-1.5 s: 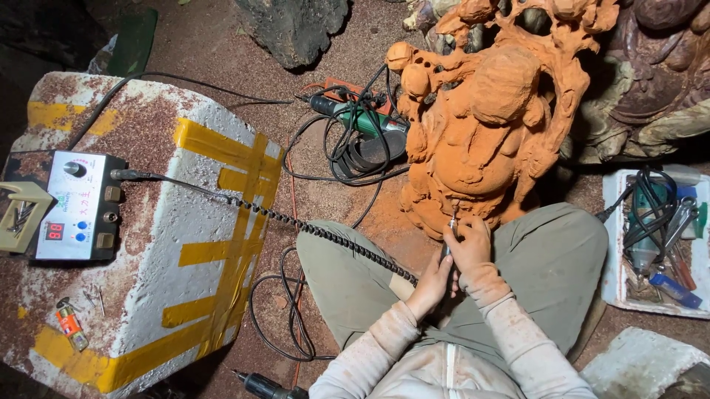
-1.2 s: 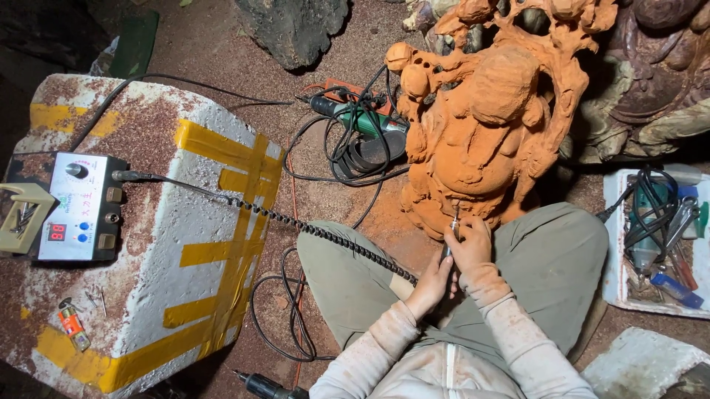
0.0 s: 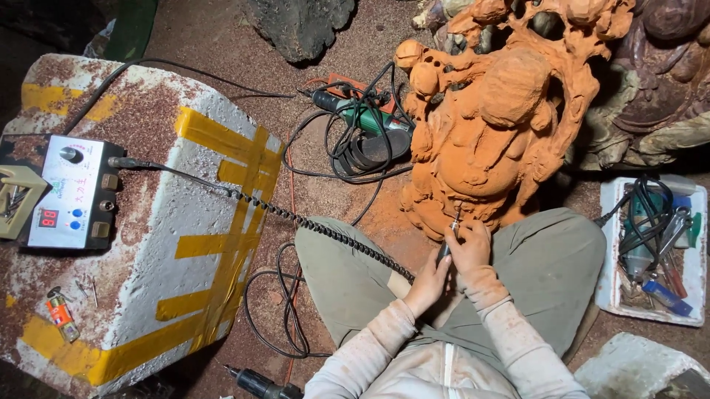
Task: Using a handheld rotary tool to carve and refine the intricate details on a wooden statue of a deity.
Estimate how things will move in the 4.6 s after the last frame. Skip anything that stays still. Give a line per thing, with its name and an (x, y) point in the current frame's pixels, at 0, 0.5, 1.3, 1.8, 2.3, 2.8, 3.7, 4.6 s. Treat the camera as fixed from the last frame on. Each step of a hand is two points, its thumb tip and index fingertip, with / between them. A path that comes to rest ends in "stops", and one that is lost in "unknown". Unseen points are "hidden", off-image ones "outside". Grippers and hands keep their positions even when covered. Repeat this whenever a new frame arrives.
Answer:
left hand: (446, 256)/(448, 257) (447, 260)/(448, 258) (453, 257)/(459, 258) (451, 258)/(457, 259) (447, 248)/(451, 252) (451, 251)/(454, 254) (454, 251)/(456, 250) (463, 248)/(464, 248)
right hand: (447, 229)/(454, 243) (446, 230)/(454, 244) (450, 228)/(458, 240) (450, 228)/(458, 241) (450, 226)/(458, 238) (450, 225)/(459, 240) (447, 223)/(460, 241) (457, 220)/(469, 240)

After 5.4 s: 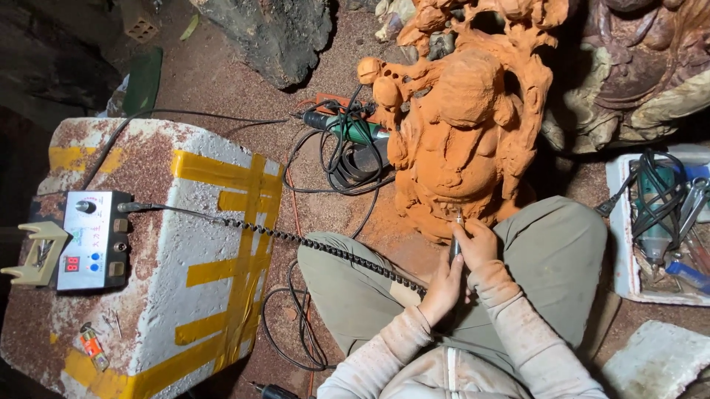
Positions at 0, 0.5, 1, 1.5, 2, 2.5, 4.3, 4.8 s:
black rotary carving handpiece with coiled cord: (454, 255) (453, 253) (453, 255) (457, 251) (455, 252) (453, 254) (461, 270) (457, 271)
right hand: (452, 224)/(461, 241) (451, 225)/(457, 235) (451, 225)/(457, 238) (455, 223)/(462, 238) (453, 223)/(463, 239) (450, 223)/(460, 236) (458, 229)/(472, 252) (455, 232)/(472, 253)

